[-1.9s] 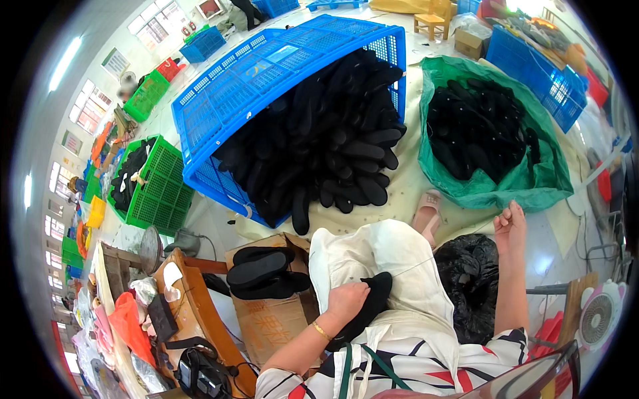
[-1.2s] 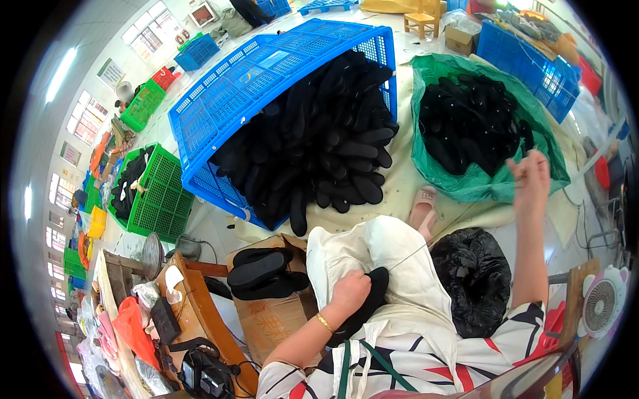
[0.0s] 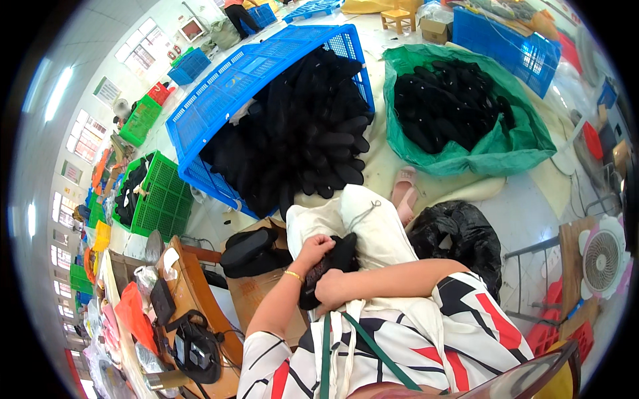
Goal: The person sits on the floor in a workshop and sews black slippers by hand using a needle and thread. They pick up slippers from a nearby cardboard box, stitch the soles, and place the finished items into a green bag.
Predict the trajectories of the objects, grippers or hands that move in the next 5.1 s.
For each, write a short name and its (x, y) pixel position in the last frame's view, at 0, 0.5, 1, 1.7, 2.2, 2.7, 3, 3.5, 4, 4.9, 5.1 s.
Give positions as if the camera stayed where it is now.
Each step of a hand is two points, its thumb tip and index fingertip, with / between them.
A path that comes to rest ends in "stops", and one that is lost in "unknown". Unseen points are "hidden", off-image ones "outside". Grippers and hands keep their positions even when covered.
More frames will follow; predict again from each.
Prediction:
black slipper: (329, 265) (333, 260) (330, 277) (336, 278) (336, 278) (335, 281) (336, 282) (335, 279) stops
left hand: (334, 243)/(332, 246) (332, 240)/(331, 242) (334, 246)/(335, 246) (336, 250)/(336, 252) (337, 252)/(336, 255) (336, 254)/(336, 254) (335, 256)/(338, 253) (335, 254)/(336, 253) (336, 249)/(336, 252) stops
right hand: (321, 315)/(333, 298) (329, 312)/(329, 304) (326, 258)/(328, 254) (338, 247)/(342, 247) (338, 250)/(343, 250) (330, 252)/(335, 248) (337, 252)/(340, 248) (337, 250)/(340, 246) (345, 247)/(350, 242) stops

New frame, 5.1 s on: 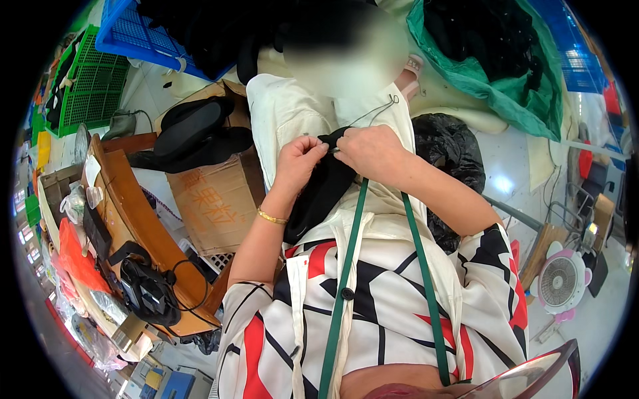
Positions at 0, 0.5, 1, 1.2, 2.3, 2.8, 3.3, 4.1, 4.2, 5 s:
black slipper: (321, 188) (321, 187) (326, 182) (327, 179) (327, 182) (323, 174) (321, 158) (311, 165) stops
small metal thread snips: (336, 151) (345, 172) (354, 195) stops
needle with black thread: (373, 112) (373, 112) (373, 112) (377, 117) (497, 166) (489, 159) (395, 118) (369, 138) (368, 138) hidden
left hand: (325, 146)/(325, 149) (323, 146)/(322, 152) (323, 145)/(323, 149) (323, 144)/(321, 149) (327, 150)/(322, 150) (340, 167)/(319, 171) (332, 175)/(320, 172) (327, 170)/(314, 181) (327, 171)/(313, 182) (316, 177)/(307, 180)
right hand: (342, 156)/(354, 152) (347, 160)/(351, 158) (366, 167)/(361, 160) (371, 163)/(369, 156) (507, 162)/(504, 165) (499, 157)/(500, 157) (398, 123)/(391, 121) (344, 151)/(348, 147) (342, 151)/(347, 146) (338, 141)/(344, 132)

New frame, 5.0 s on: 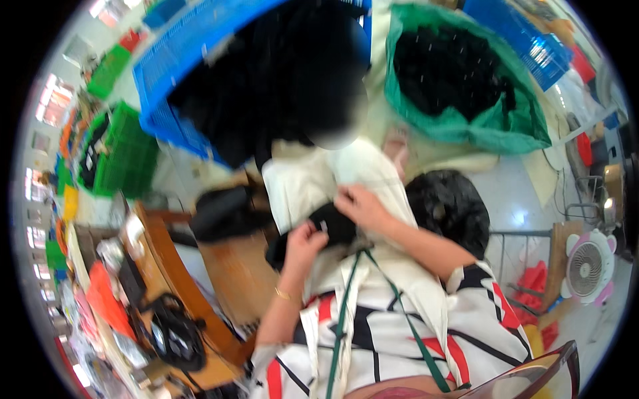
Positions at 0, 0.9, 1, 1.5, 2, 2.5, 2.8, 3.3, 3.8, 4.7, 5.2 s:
black slipper: (319, 229) (378, 144) (445, 70) hidden hidden hidden hidden hidden hidden hidden hidden
needle with black thread: hidden hidden hidden (401, 167) (389, 193) (498, 183) (426, 181) (346, 203) (348, 209) (349, 212) (346, 219)
small black fabric bow: hidden hidden hidden hidden hidden (337, 207) (338, 203) (338, 207) (340, 215) (339, 231) (337, 234)
left hand: (324, 237)/(317, 240) (314, 227)/(310, 219) (310, 218)/(302, 209) (289, 199)/(280, 199) (350, 220)/(354, 221) (327, 205)/(321, 208) (331, 202)/(329, 205) (335, 208)/(335, 207) (340, 225)/(342, 222) (344, 236)/(346, 235) (342, 235)/(345, 234)
right hand: (337, 204)/(342, 197) (419, 139)/(412, 140) (469, 111)/(457, 116) (405, 166)/(398, 168) (393, 190)/(386, 196) (504, 175)/(503, 176) (432, 173)/(431, 171) (344, 210)/(351, 212) (348, 216)/(349, 213) (344, 219)/(348, 220) (344, 228)/(350, 226)

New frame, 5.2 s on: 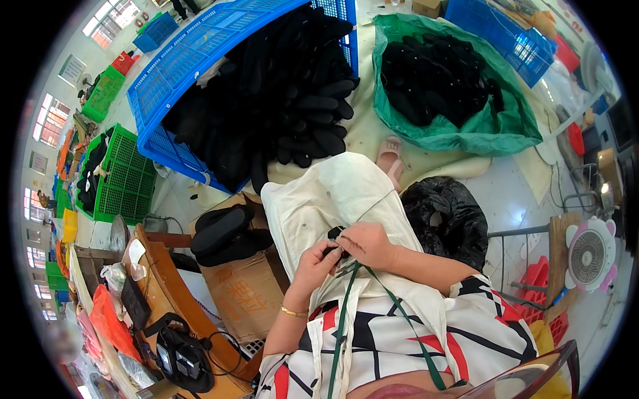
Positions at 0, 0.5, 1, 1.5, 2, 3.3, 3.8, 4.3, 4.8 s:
small black fabric bow: (334, 249) (335, 250) (336, 250) (334, 244) (333, 244) (331, 245) (335, 244) (336, 247) (314, 252)
left hand: (339, 250)/(342, 249) (338, 250)/(342, 248) (337, 251)/(341, 251) (333, 248)/(338, 244) (332, 250)/(338, 246) (329, 253)/(333, 248) (332, 250)/(338, 247) (333, 252)/(338, 247) (321, 252)/(320, 244)
right hand: (340, 243)/(346, 241) (341, 240)/(343, 240) (339, 241)/(344, 240) (336, 241)/(341, 239) (336, 239)/(339, 241) (333, 245)/(336, 243) (338, 242)/(340, 244) (343, 238)/(343, 238) (349, 227)/(345, 227)

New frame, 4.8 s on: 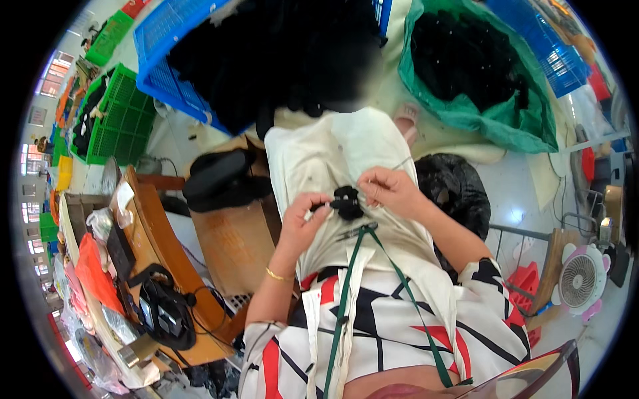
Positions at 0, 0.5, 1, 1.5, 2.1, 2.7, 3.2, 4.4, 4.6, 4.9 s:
needle with black thread: (361, 183) (344, 202) (345, 206) (343, 208) (343, 213) (341, 215) (341, 210) (349, 232) (432, 184) (545, 154)
small black fabric bow: (321, 206) (334, 205) (337, 209) (337, 210) (337, 215) (330, 220) (343, 219) (326, 209) (332, 208) (333, 211)
left hand: (329, 208)/(329, 199) (333, 209)/(332, 199) (334, 211)/(335, 203) (337, 213)/(336, 204) (339, 217)/(335, 210) (341, 222)/(338, 214) (344, 224)/(341, 218) (333, 212)/(330, 205) stops
right hand: (365, 186)/(361, 185) (360, 200)/(352, 197) (363, 205)/(353, 201) (361, 207)/(350, 204) (358, 211)/(350, 211) (354, 203)/(356, 198) (341, 205)/(345, 205) (356, 230)/(356, 234) (450, 160)/(447, 161) (562, 143)/(561, 150)

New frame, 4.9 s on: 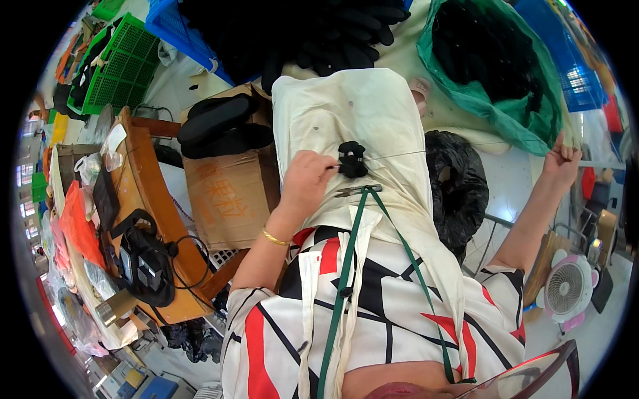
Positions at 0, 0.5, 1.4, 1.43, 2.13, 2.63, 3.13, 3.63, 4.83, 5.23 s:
black slipper: (215, 119) (215, 119) (213, 120) (214, 121) (214, 117) (280, 135) (302, 154) (303, 147) stops
needle with black thread: (553, 149) (355, 162) (353, 144) (354, 144) (354, 145) (371, 137) (335, 131) (338, 120) (333, 138) (324, 146)
small black fabric bow: (334, 167) (338, 168) (343, 152) (344, 152) (346, 151) (361, 140) (325, 138) (324, 119) hidden hidden
left hand: (332, 169)/(332, 163) (339, 170)/(339, 164) (209, 124)/(194, 138) (208, 123)/(193, 138) (205, 120)/(200, 129) (299, 156)/(279, 142) (321, 169)/(310, 160) (300, 148)/(304, 149) (302, 145)/(300, 157) (307, 151)/(305, 158)
right hand: (572, 142)/(570, 148) (362, 165)/(360, 157) (353, 147)/(353, 152) (353, 147)/(354, 152) (355, 145)/(354, 150) (371, 137)/(367, 140) (341, 135)/(335, 139) (338, 120)/(333, 123) (336, 142)/(333, 142) (332, 153)/(330, 155)

